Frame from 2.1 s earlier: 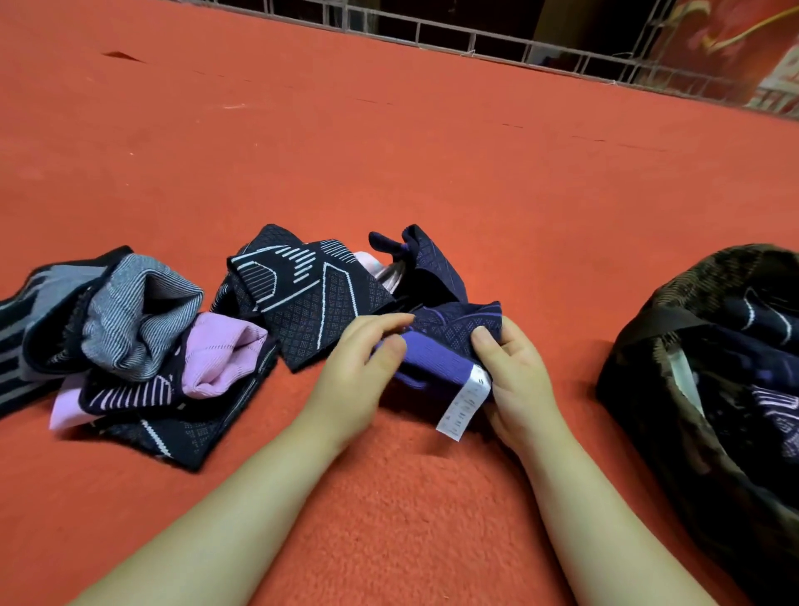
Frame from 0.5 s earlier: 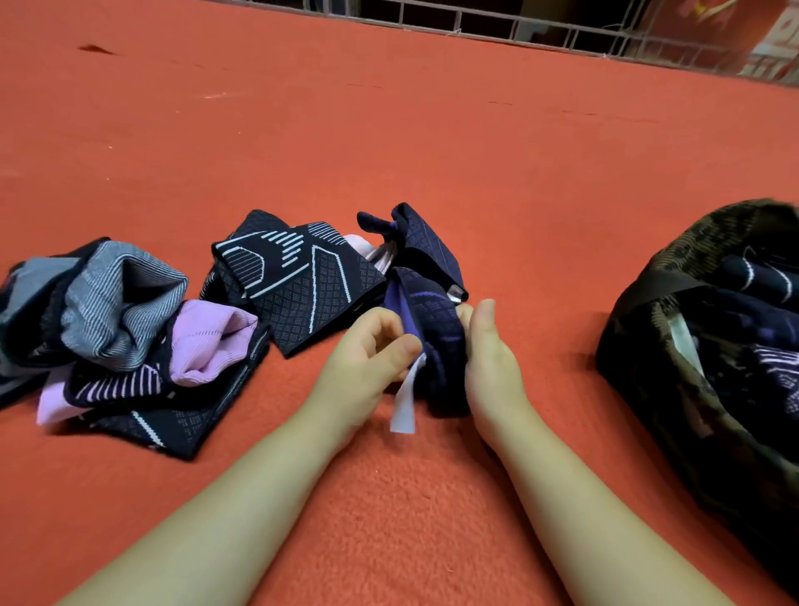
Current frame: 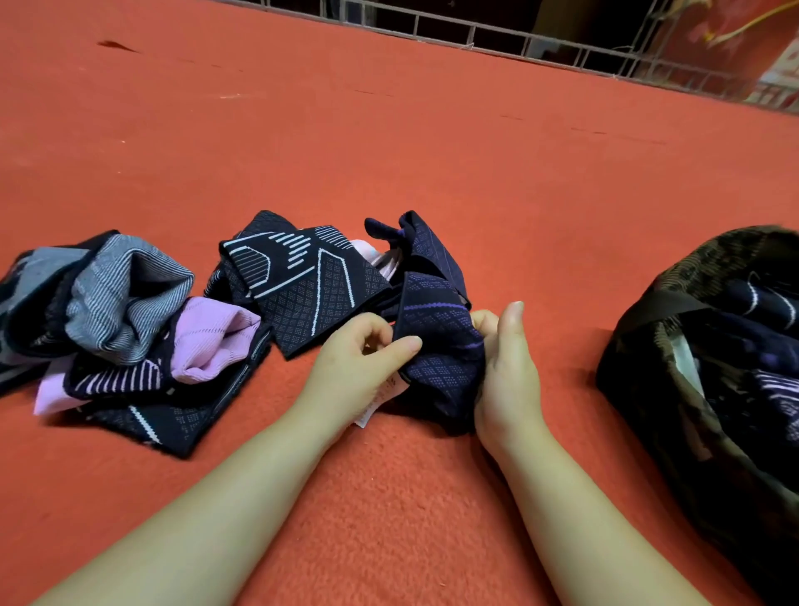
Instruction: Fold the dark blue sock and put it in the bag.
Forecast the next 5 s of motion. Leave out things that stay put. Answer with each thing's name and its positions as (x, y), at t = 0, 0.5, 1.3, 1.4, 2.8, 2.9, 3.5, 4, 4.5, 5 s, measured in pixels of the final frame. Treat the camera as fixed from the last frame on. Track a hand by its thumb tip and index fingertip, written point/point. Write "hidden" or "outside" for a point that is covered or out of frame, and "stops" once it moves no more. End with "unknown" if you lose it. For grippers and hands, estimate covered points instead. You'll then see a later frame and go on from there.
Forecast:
dark blue sock with purple lines: (437, 350) (415, 360) (428, 338) (424, 352) (425, 377) (426, 384) (459, 337) (427, 447) (426, 469) (427, 468)
left hand: (420, 339)/(395, 353) (370, 299)/(395, 308) (327, 299)/(305, 319) (335, 291)/(308, 301) (404, 355)/(400, 314) (396, 343)/(376, 308) (402, 364)/(426, 301) (380, 497)/(381, 472) (373, 486)/(363, 464) (374, 482)/(364, 471)
right hand: (503, 301)/(446, 341) (478, 302)/(465, 348) (565, 294)/(549, 323) (538, 301)/(528, 321) (474, 336)/(496, 306) (492, 329)/(523, 303) (511, 403)/(510, 349) (468, 501)/(480, 496) (490, 438)/(471, 428) (482, 406)/(483, 427)

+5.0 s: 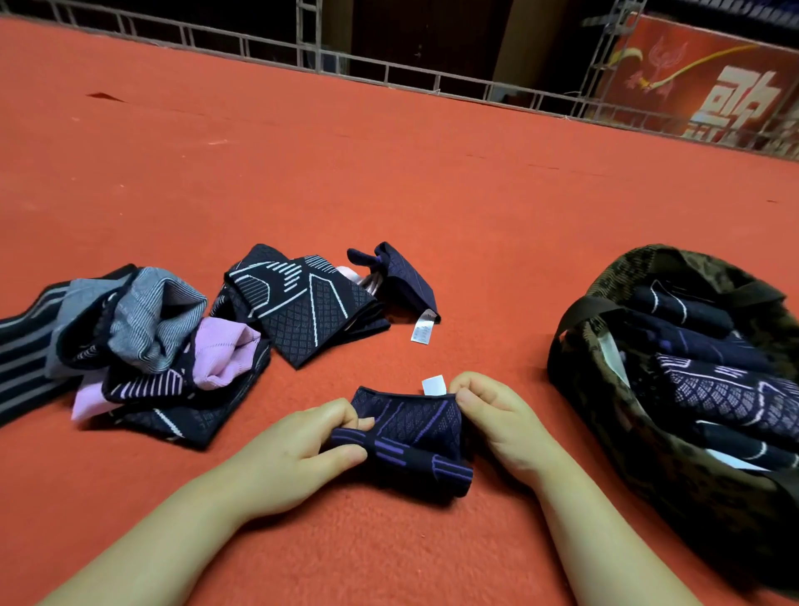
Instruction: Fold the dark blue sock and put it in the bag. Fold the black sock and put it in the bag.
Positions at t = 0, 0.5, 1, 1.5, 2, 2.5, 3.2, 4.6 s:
dark blue sock with purple lines: (406, 444) (409, 465) (395, 447) (396, 480) (396, 467) (508, 463) (769, 368) (744, 363)
left hand: (364, 452)/(355, 447) (368, 492)/(360, 464) (362, 453)/(350, 442) (365, 479)/(346, 456) (375, 457)/(348, 438) (477, 432)/(458, 415) (730, 351)/(716, 323) (329, 341)/(335, 341)
right hand: (448, 394)/(450, 412) (403, 372)/(425, 403) (448, 423)/(433, 420) (419, 516)/(461, 485) (429, 450)/(441, 451) (543, 436)/(547, 417) (780, 348)/outside (364, 296)/(375, 297)

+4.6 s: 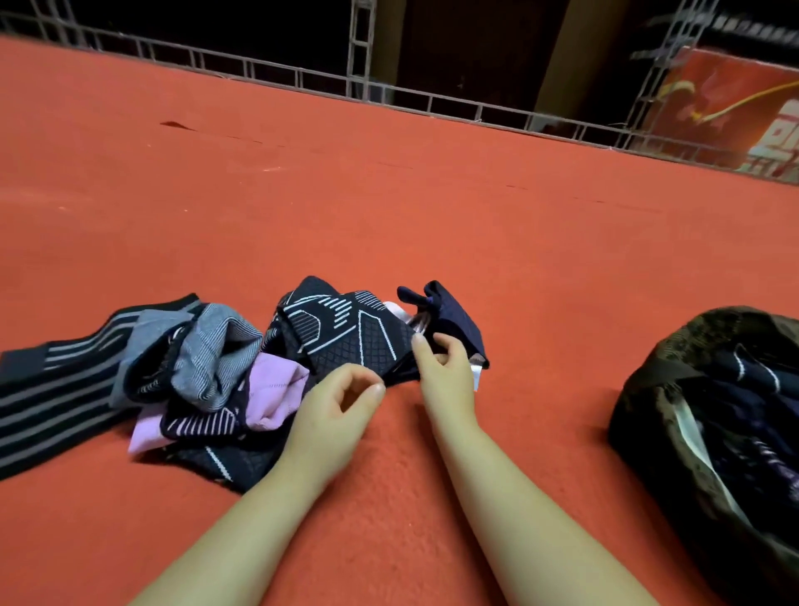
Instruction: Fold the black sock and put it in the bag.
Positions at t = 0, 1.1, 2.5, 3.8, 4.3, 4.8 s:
black sock with white lines: (346, 332) (439, 436) (428, 483) (457, 487) (457, 502) (442, 493)
left hand: (381, 390)/(386, 388) outside/(531, 472) (389, 459)/(370, 453) (436, 457)/(419, 470) (445, 516)/(427, 467) (439, 483)/(400, 472)
right hand: (413, 338)/(422, 338) (543, 461)/(539, 447) (473, 541)/(466, 484) (516, 467)/(520, 466) (481, 532)/(507, 509) (485, 468)/(506, 452)

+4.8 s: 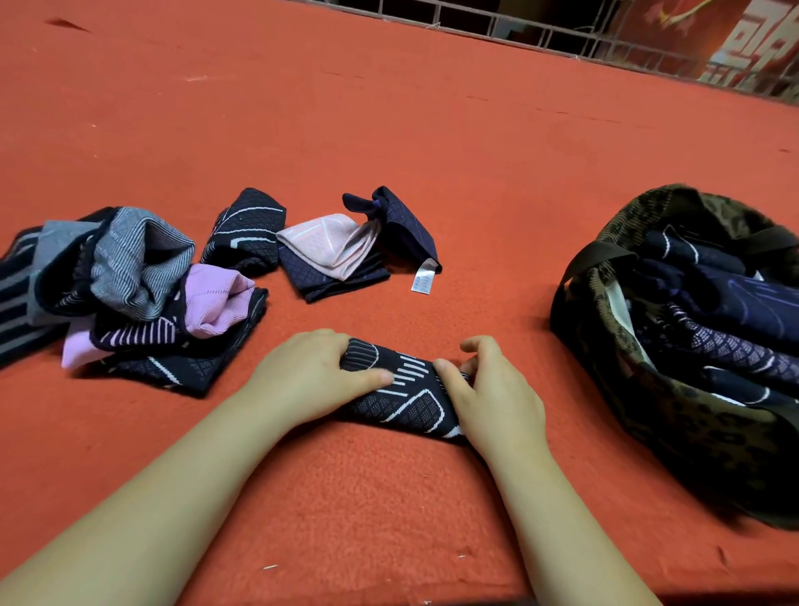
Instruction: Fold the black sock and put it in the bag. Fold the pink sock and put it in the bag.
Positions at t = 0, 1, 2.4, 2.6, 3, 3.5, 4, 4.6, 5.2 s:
black sock with white lines: (403, 390) (688, 322) (713, 261) stops
pale pink sock: (330, 244) (330, 244) (330, 244) (330, 244) (330, 244) (325, 236) (402, 252) (419, 164) (407, 381)
left hand: (393, 371)/(357, 368) (676, 268)/(671, 246) (439, 286)/(436, 282) (348, 279)/(366, 281) (313, 251)/(327, 267) (307, 245)/(323, 264) (363, 253)/(359, 223) (412, 39)/(425, 74) (384, 345)/(391, 356)
right hand: (436, 355)/(457, 341) outside (561, 244)/(565, 204) (461, 273)/(457, 256) (367, 251)/(363, 249) (339, 250)/(354, 228) (437, 231)/(455, 165) (490, 99)/(511, 80) (429, 339)/(432, 341)

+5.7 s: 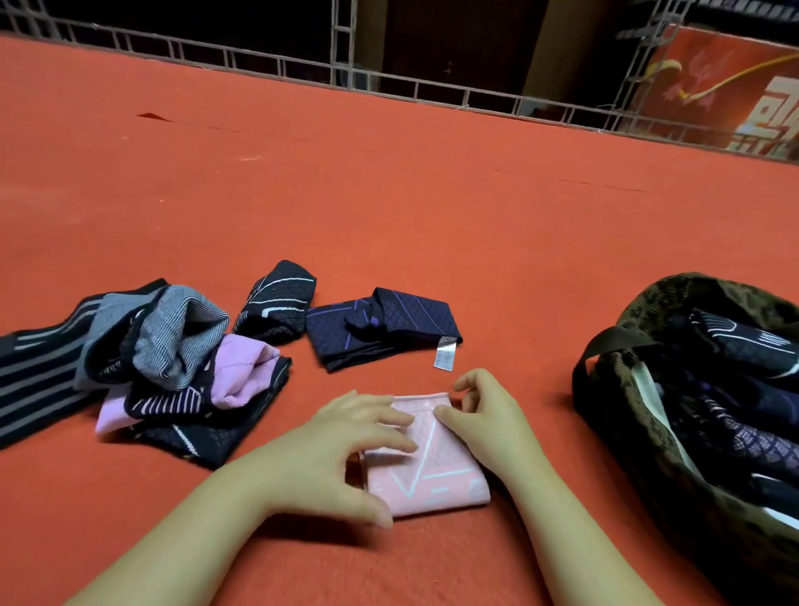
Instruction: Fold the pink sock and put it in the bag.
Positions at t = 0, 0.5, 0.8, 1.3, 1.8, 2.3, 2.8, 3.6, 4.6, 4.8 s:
pale pink sock: (424, 460) (411, 433) (412, 434) (407, 445) (407, 447) (549, 481) outside (757, 473) outside outside
left hand: (395, 529)/(429, 443) (396, 445)/(405, 413) (398, 483)/(406, 412) (384, 420)/(381, 409) (392, 452)/(373, 436) (527, 440)/(521, 427) outside outside outside outside
right hand: (440, 406)/(452, 394) (441, 447)/(427, 417) (431, 453)/(430, 446) (424, 411)/(441, 403) (422, 410)/(438, 424) (621, 482)/(634, 436) outside outside outside outside

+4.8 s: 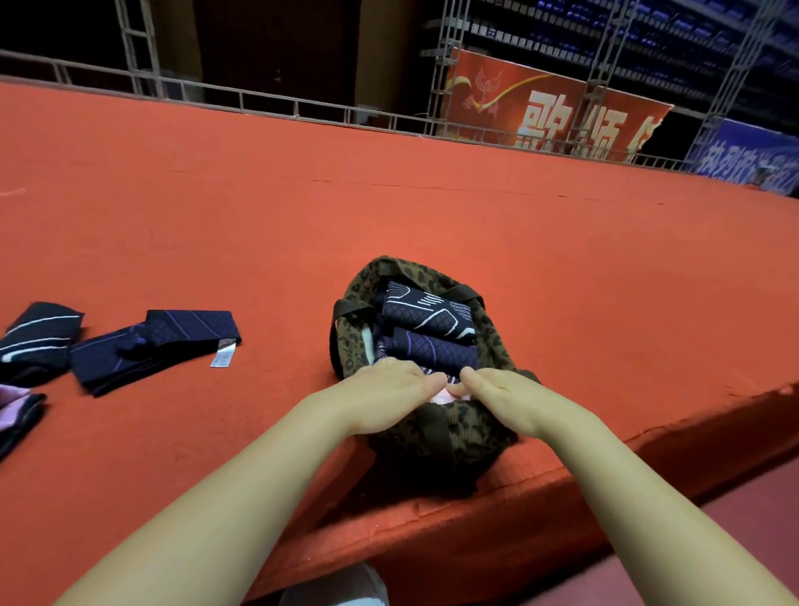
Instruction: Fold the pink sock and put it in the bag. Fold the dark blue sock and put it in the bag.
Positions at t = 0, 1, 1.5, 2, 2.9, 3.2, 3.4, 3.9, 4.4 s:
dark blue sock with purple lines: (187, 329) (187, 329) (173, 332) (159, 360) (161, 251) (193, 460) (205, 487) (219, 469) (195, 359)
left hand: (427, 367)/(418, 388) (93, 420)/(104, 415) (112, 417)/(106, 389) (58, 405)/(80, 386) (135, 228)/(134, 226) (139, 454)/(182, 445) (158, 475)/(161, 477) (178, 441)/(166, 426) (154, 359)/(149, 349)
right hand: (455, 363)/(457, 395) (157, 397)/(168, 410) (148, 355)/(167, 323) (155, 373)/(176, 392) (205, 211)/(196, 215) (205, 409)/(208, 415) (202, 452)/(212, 454) (217, 425)/(231, 422) (216, 355)/(223, 342)

